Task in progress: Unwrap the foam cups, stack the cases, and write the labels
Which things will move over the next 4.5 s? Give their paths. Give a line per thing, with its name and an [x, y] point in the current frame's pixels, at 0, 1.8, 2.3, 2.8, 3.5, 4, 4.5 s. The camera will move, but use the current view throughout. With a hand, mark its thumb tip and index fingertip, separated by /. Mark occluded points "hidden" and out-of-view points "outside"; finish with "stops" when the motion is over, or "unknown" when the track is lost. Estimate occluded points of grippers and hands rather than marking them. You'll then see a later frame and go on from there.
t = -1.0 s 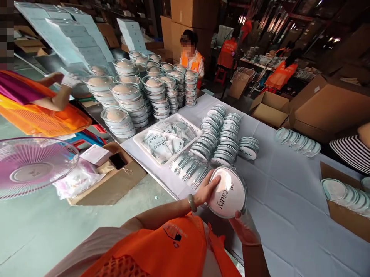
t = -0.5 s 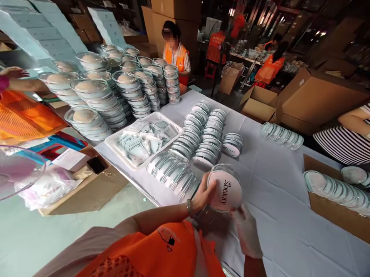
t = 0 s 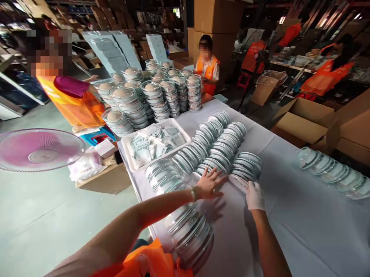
clear round Sbeauty case: [242, 182] [232, 187] stops
clear round Sbeauty case: hidden [155, 245] [134, 251] [163, 215] [156, 249] [176, 243] [194, 238]
left hand: [223, 195]/[228, 178] [183, 205]/[192, 221] [165, 210]/[167, 229] [169, 187]/[184, 204] [161, 209]/[180, 197] unknown
right hand: [250, 188]/[247, 184] outside/[186, 255] [167, 246]/[168, 249] [147, 254]/[144, 271] outside/[174, 240] unknown

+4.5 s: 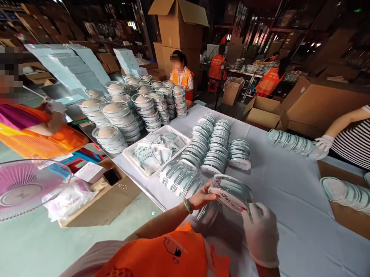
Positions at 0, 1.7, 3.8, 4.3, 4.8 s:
clear round Sbeauty case: [231, 195] [236, 171] stops
clear round Sbeauty case: hidden [206, 225] [221, 207] [225, 204] [227, 211]
left hand: [216, 197]/[220, 185] [209, 200]/[212, 207] [216, 179]/[224, 178] [224, 179]/[232, 179] [227, 184]/[230, 183]
right hand: [242, 210]/[239, 208] [221, 241]/[224, 230] unknown

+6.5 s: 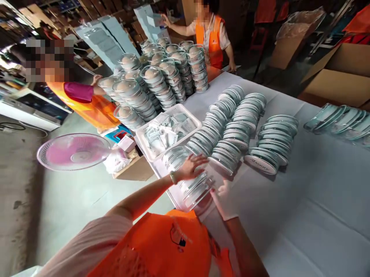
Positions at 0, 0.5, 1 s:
clear round Sbeauty case: [201, 195] [201, 201] [188, 212]
left hand: [207, 170]/[212, 161] [202, 198]/[205, 184] [190, 202]/[202, 186]

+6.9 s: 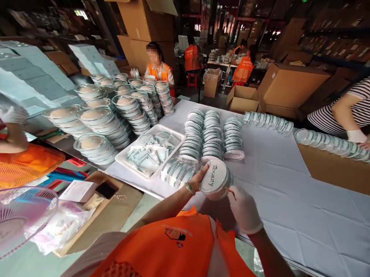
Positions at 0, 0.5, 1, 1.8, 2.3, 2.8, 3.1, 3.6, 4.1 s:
clear round Sbeauty case: [216, 178] [222, 181] [232, 183] [238, 175] [234, 155] [232, 148] [235, 150] stops
left hand: [208, 165]/[218, 173] [211, 164]/[222, 171] [220, 166]/[224, 165] [221, 185]/[217, 168] [183, 176]/[182, 173] [188, 161]/[183, 151] [221, 156]/[221, 147] [216, 159]/[216, 145] [177, 172]/[177, 164]
right hand: [229, 188]/[226, 192] [235, 195]/[231, 195] [239, 188]/[236, 186] [249, 180]/[248, 177] [236, 152]/[237, 151] [229, 148]/[230, 147] [219, 138]/[223, 128] [213, 131]/[219, 129] [187, 171]/[189, 172]

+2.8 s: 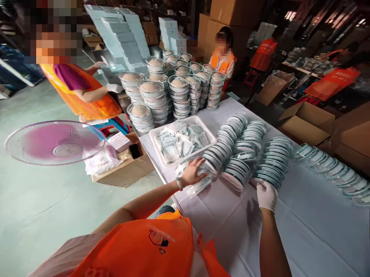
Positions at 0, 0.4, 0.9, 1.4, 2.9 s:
clear round Sbeauty case: hidden hidden hidden [199, 188] [210, 210]
left hand: [207, 175]/[207, 161] [246, 189]/[251, 177] [238, 187]/[245, 171] [191, 176]/[196, 168] [210, 184]/[217, 195]
right hand: [260, 185]/[263, 183] [253, 165]/[265, 155] [250, 152]/[258, 152] [202, 182]/[202, 183] [233, 232]/[229, 238]

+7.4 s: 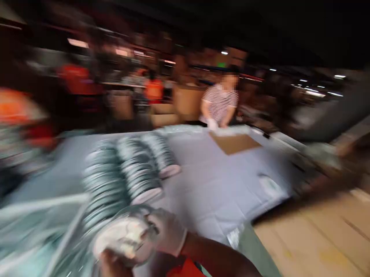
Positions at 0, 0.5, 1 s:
clear round Sbeauty case: [126, 237] [195, 224] [201, 197]
right hand: [141, 234]/[145, 226] [208, 241]/[214, 227] [211, 197]/[215, 205]

